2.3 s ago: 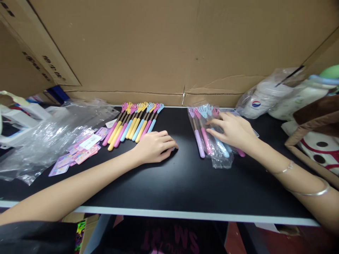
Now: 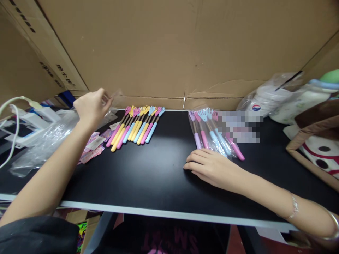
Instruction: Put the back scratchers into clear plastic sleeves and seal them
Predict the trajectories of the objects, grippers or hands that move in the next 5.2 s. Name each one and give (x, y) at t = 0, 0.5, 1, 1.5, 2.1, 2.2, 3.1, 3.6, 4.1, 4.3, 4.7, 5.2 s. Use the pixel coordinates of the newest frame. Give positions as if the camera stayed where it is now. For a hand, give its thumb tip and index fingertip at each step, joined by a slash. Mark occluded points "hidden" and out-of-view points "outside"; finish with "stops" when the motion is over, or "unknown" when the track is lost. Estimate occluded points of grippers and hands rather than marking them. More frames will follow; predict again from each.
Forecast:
clear plastic sleeve: (98, 113) (111, 84) (141, 77) (170, 117) (172, 123) (172, 123) (162, 146) (158, 134) (154, 142) stops
left hand: (113, 99)/(108, 100) (122, 80)/(116, 76) (119, 36)/(114, 40) (152, 91)/(148, 96) (155, 96)/(147, 93) (152, 93)/(145, 89) (184, 149)/(196, 139) (186, 152)/(196, 134) (178, 150)/(188, 139) (178, 150)/(187, 138) (178, 151)/(186, 139) (177, 148)/(184, 137)
right hand: (192, 168)/(186, 169) (190, 167)/(184, 168) (190, 167)/(183, 162) (206, 136)/(195, 135) (196, 146)/(200, 137) (196, 145)/(199, 137) (195, 147)/(196, 137) (203, 138)/(203, 129) (199, 136)/(200, 131) (197, 139)/(198, 133) (194, 142)/(196, 134) (194, 142)/(194, 134)

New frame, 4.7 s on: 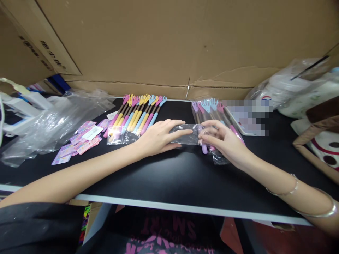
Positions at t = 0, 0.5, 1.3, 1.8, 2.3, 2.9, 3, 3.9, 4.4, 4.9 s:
clear plastic sleeve: (156, 135) (155, 133) (151, 123) (138, 105) (129, 108) (130, 111) (131, 112) (142, 120) (138, 121) (135, 119)
blue back scratcher: (156, 114) (156, 114) (156, 114) (156, 114) (155, 114) (168, 114) (168, 113) (185, 121) (184, 121) (187, 115)
left hand: (181, 144)/(190, 131) (180, 141)/(188, 129) (173, 130)/(178, 120) (154, 104)/(158, 96) (152, 106)/(157, 98) (155, 110)/(158, 103) (155, 112)/(159, 105) (160, 117)/(162, 114) (154, 116)/(156, 117) (153, 115)/(155, 113)
right hand: (200, 135)/(201, 126) (199, 135)/(199, 126) (197, 118)/(196, 114) (173, 125)/(167, 121) (162, 127)/(157, 121) (175, 127)/(170, 124) (175, 126)/(170, 123) (186, 127)/(187, 123) (189, 127)/(186, 123) (194, 121)/(191, 116)

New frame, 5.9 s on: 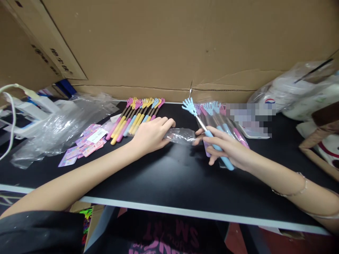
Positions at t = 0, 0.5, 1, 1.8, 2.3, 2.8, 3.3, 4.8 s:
clear plastic sleeve: (151, 131) (153, 135) (158, 133) (154, 130) (154, 130) (154, 132) (154, 132) (161, 127)
blue back scratcher: (207, 132) (204, 137) (213, 128) (228, 115) (217, 133) (211, 135) (204, 136) (202, 132)
left hand: (170, 133)/(171, 127) (177, 143)/(178, 128) (181, 144)/(178, 125) (175, 133)/(174, 122) (173, 132)/(172, 121) (175, 137)/(174, 124) (176, 139)/(175, 126) (172, 135)/(175, 120)
right hand: (200, 137)/(198, 134) (195, 139)/(197, 144) (204, 133)/(207, 136) (227, 120)/(228, 124) (223, 138)/(220, 137) (218, 139)/(215, 138) (212, 139)/(209, 137) (210, 134)/(209, 132)

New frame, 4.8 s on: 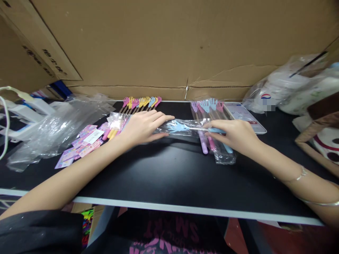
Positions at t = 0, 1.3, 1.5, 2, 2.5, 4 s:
clear plastic sleeve: (158, 126) (155, 122) (157, 123) (158, 128) (165, 126) (176, 118)
blue back scratcher: (199, 129) (194, 128) (194, 127) (191, 131) (192, 128) (187, 123)
left hand: (168, 132)/(171, 118) (166, 128)/(170, 116) (166, 130)/(170, 117) (171, 135)/(176, 120) (168, 133)/(173, 113) (160, 123)/(162, 110)
right hand: (207, 130)/(206, 129) (209, 131)/(205, 129) (210, 130)/(206, 129) (204, 133)/(201, 130) (208, 130)/(204, 127) (218, 118)/(209, 113)

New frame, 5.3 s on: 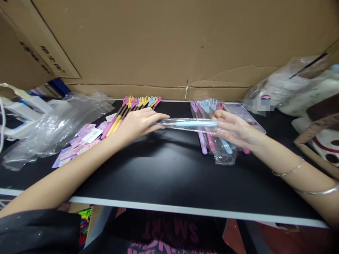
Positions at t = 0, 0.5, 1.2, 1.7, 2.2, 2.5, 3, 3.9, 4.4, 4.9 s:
clear plastic sleeve: (175, 123) (178, 123) (192, 119) (193, 114) (192, 119) (191, 125) (181, 132) (186, 132) stops
blue back scratcher: (179, 123) (180, 123) (190, 121) (187, 116) (184, 119) (187, 123) (181, 126) (185, 126) stops
left hand: (165, 127)/(166, 117) (164, 126)/(168, 119) (167, 137)/(170, 130) (158, 121)/(158, 115) (170, 130)/(179, 122) (177, 127)/(184, 120) (175, 126)/(179, 124) (176, 140)/(182, 135) (179, 148)/(179, 144) (178, 149)/(179, 145)
right hand: (215, 124)/(218, 118) (217, 114)/(210, 116) (220, 110)/(218, 112) (218, 112)/(223, 113) (209, 122)/(214, 124) (202, 129)/(203, 132) (195, 163)/(189, 159) (198, 151)/(189, 147) (194, 152)/(189, 152) (194, 151)/(192, 152)

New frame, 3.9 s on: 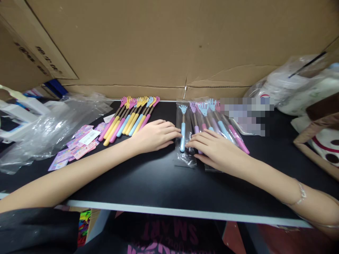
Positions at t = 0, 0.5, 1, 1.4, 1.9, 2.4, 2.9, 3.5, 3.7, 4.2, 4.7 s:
left hand: (174, 141)/(180, 136) (177, 149)/(177, 145) (176, 150)/(178, 146) (180, 167)/(180, 151) (183, 151)/(177, 148) (180, 144)/(179, 144) (181, 143)/(182, 144) (178, 140)/(184, 140) (178, 141)/(184, 140) (176, 147)/(185, 143) (175, 152)/(185, 144)
right hand: (196, 152)/(187, 148) (193, 153)/(188, 153) (193, 152)/(190, 153) (191, 156)/(195, 156) (192, 150)/(192, 151) (192, 143)/(193, 141) (195, 143)/(191, 144) (197, 140)/(192, 141) (196, 141)/(193, 142) (195, 147)/(189, 145) (194, 154)/(186, 143)

